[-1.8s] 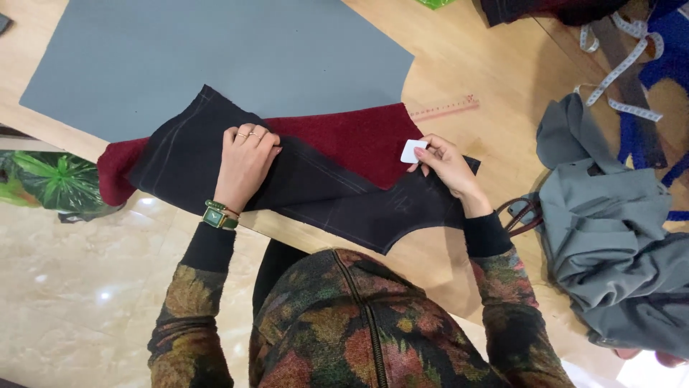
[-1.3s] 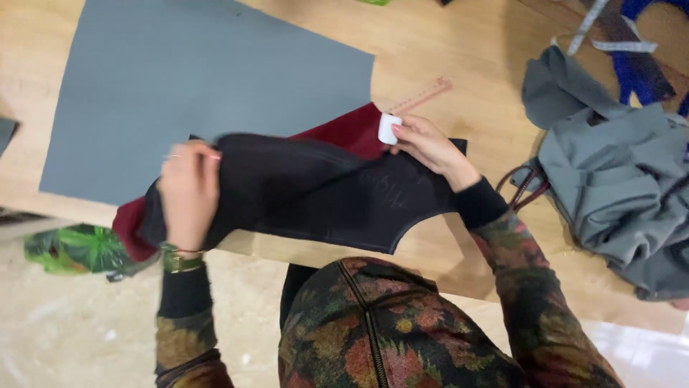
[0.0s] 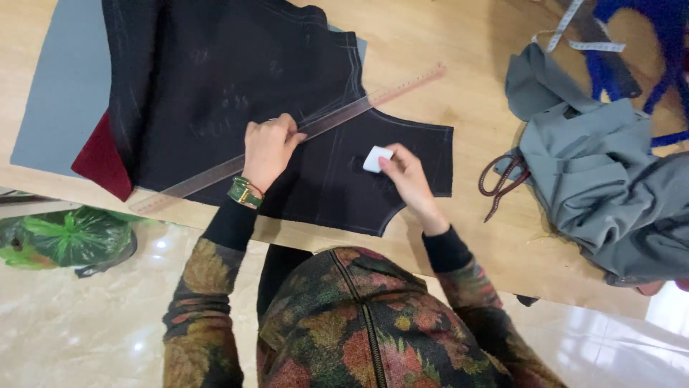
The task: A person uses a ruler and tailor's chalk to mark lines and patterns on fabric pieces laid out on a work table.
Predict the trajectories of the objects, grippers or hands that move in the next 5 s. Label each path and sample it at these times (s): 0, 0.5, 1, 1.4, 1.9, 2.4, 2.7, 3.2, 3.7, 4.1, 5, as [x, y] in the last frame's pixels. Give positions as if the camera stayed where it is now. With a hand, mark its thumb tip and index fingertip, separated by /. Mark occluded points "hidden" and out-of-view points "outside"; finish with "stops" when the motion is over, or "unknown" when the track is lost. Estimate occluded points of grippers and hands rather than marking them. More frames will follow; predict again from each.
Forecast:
white tailor's chalk: [377, 160] [350, 206] [356, 242] [412, 174] [450, 128] [452, 127] [391, 152] [325, 130] [279, 159] [313, 112] [335, 157]
clear plastic ruler: [293, 137] [324, 94] [329, 183] [319, 161] stops
black and red fabric piece: [264, 119] [264, 119] [264, 119] [264, 119] [264, 119] [250, 103] [236, 98] [229, 102] stops
left hand: [306, 137]/[292, 132] [319, 125]/[320, 134] [299, 159]/[295, 126] [299, 163]/[298, 125] [298, 162]/[295, 126] [298, 159]/[295, 125] [293, 131]/[293, 126] [292, 127]/[290, 98] [295, 115]/[294, 119] [294, 124]/[302, 119] [280, 130]/[300, 117]
right hand: [379, 159]/[379, 156] [354, 209]/[356, 205] [357, 242]/[363, 249] [416, 176]/[419, 179] [456, 129]/[455, 141] [457, 127]/[455, 137] [386, 161]/[394, 159] [327, 129]/[326, 128] [282, 156]/[285, 156] [315, 114]/[318, 107] [338, 160]/[346, 162]

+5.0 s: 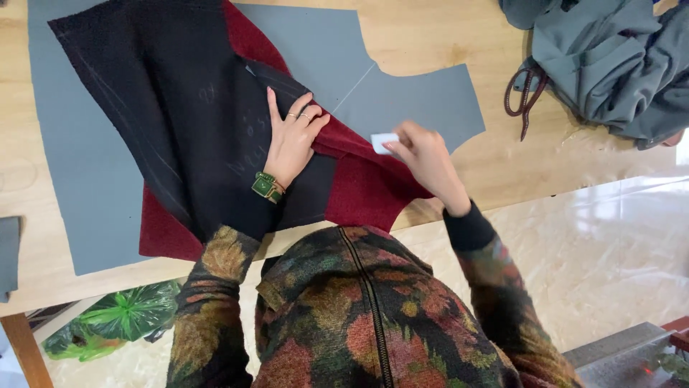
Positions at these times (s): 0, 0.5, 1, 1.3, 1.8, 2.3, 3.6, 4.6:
white tailor's chalk: [384, 142] [450, 227] [446, 232] [464, 206] [449, 202] [457, 195] [467, 196] [434, 104]
clear plastic ruler: [250, 70] [347, 142] [345, 144] [472, 126] [433, 104] [499, 91] [491, 95] [360, 147]
black and red fabric piece: [245, 129] [245, 129] [255, 133] [257, 125] [330, 132] [291, 127] hidden hidden
left hand: [310, 137]/[327, 117] [347, 109]/[343, 53] [201, 122]/[140, 106] [175, 154]/[137, 149] [311, 143]/[316, 132] [271, 134]/[243, 114] outside [349, 161]/[339, 140]
right hand: [389, 144]/[396, 143] [450, 224]/[453, 228] [447, 230]/[439, 232] [464, 206]/[461, 216] [453, 199]/[448, 203] [464, 196]/[461, 197] [473, 195]/[468, 200] [434, 102]/[436, 95]

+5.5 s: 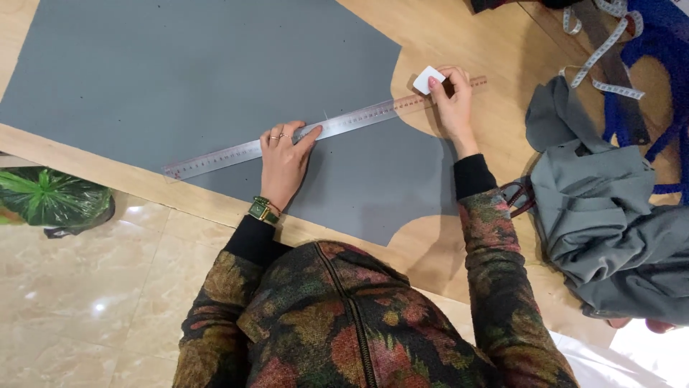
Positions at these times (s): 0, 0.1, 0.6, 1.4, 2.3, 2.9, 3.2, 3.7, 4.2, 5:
white tailor's chalk: [428, 80] [429, 80] [432, 76] [345, 145] [345, 145] [346, 146] [347, 147] [391, 114] [315, 106] [423, 87]
clear plastic ruler: [328, 127] [328, 127] [332, 127] [334, 125] [334, 125] [334, 125] [334, 125] [334, 125] [334, 125] [401, 103]
grey cut fabric panel: [226, 108] [226, 108] [226, 108] [226, 108] [216, 87] [235, 100] [252, 113] [251, 119] [248, 122] [255, 122]
left hand: [305, 140]/[319, 129] [306, 139]/[320, 129] [308, 138]/[321, 130] [312, 141]/[320, 133] [322, 80]/[317, 39] [332, 120]/[323, 107] [335, 139]/[329, 131] [347, 162]/[338, 130] [352, 160]/[349, 129] [346, 160]/[349, 131]
right hand: [431, 77]/[432, 82] [432, 77]/[433, 82] [435, 73]/[436, 80] [345, 146]/[353, 142] [347, 145]/[342, 129] [344, 145]/[348, 136] [348, 149]/[354, 145] [392, 120]/[389, 111] [315, 104]/[315, 106] [423, 89]/[429, 89]

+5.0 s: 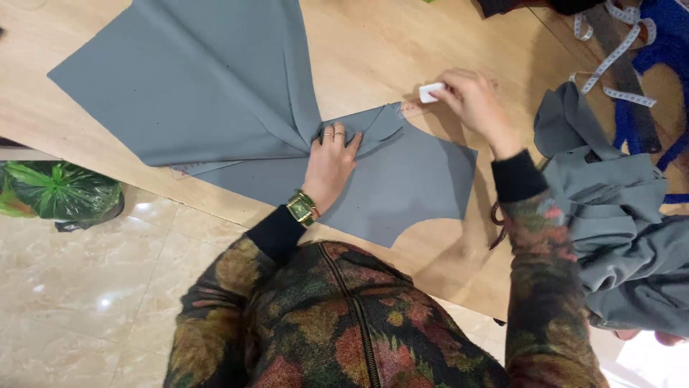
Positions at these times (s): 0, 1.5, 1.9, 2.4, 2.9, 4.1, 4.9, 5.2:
white tailor's chalk: [432, 93] [349, 233] [358, 259] [365, 265] [390, 149] [354, 110] [353, 128] [347, 133]
clear plastic ruler: [409, 108] [338, 219] [344, 223] [356, 234] [391, 343] stops
grey cut fabric panel: [264, 124] [260, 101] [260, 101] [260, 101] [260, 101] [242, 94] stops
left hand: [352, 163]/[356, 135] [310, 200]/[302, 189] [326, 174]/[328, 138] [322, 165]/[322, 128] [321, 166]/[323, 127] [302, 155]/[316, 127] stops
right hand: [431, 95]/[437, 94] [350, 232]/[360, 232] [355, 261]/[359, 266] [364, 267]/[367, 271] [390, 151]/[397, 153] [356, 108]/[354, 110] [354, 125]/[357, 127] [344, 127]/[347, 125]

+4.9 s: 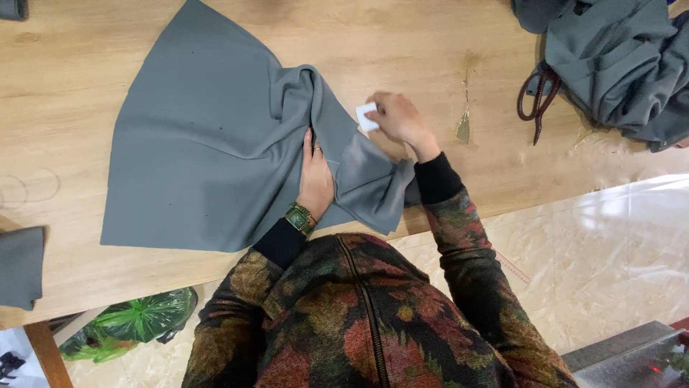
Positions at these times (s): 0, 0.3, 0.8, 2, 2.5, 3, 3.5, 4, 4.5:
white tailor's chalk: [367, 116] [364, 124] [349, 106] [451, 239] [452, 241] [466, 233] [479, 213] [464, 116] [392, 95]
clear plastic ruler: [515, 271] [515, 271] [515, 271] [437, 218] [444, 220] [463, 173] [450, 142] [395, 102] [333, 141]
grey cut fabric panel: [258, 149] [258, 149] [258, 149] [277, 162] [290, 160] [276, 146] [208, 142] [229, 163] [243, 160]
left hand: [338, 159]/[338, 136] [338, 161]/[338, 138] [339, 160]/[339, 135] [351, 92]/[338, 84] [365, 35]/[359, 5] [319, 174]/[305, 136] [256, 165]/[238, 136] [391, 173]/[380, 134] [384, 179]/[363, 147]
right hand: [367, 113]/[369, 113] [359, 120]/[358, 117] [341, 108]/[343, 110] [451, 233]/[452, 244] [454, 235]/[450, 241] [472, 226]/[463, 228] [480, 205]/[473, 205] [463, 111]/[459, 110] [387, 93]/[386, 93]

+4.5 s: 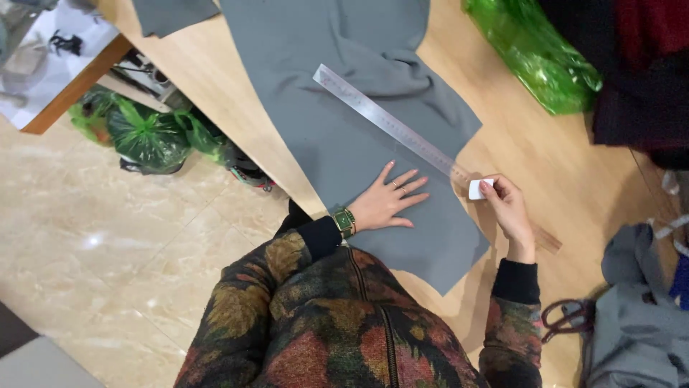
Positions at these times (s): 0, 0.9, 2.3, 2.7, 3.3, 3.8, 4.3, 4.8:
white tailor's chalk: [480, 189] [485, 182] [487, 174] [473, 155] [403, 136] [500, 184] [498, 181] [493, 165]
clear plastic ruler: [433, 157] [458, 161] [464, 160] [472, 162] [472, 162] [459, 160] [468, 150] [462, 135]
left hand: [415, 229]/[427, 195] [397, 190]/[394, 152] [398, 186]/[400, 153] [409, 184]/[401, 153] [410, 194]/[407, 160] [411, 186]/[410, 155] [407, 146]/[392, 135] [399, 131]/[386, 121]
right hand: [480, 183]/[478, 184] [484, 177]/[486, 179] [488, 169]/[486, 169] [469, 151]/[470, 151] [402, 139]/[406, 143] [495, 186]/[498, 184] [494, 179]/[498, 180] [493, 161]/[490, 163]

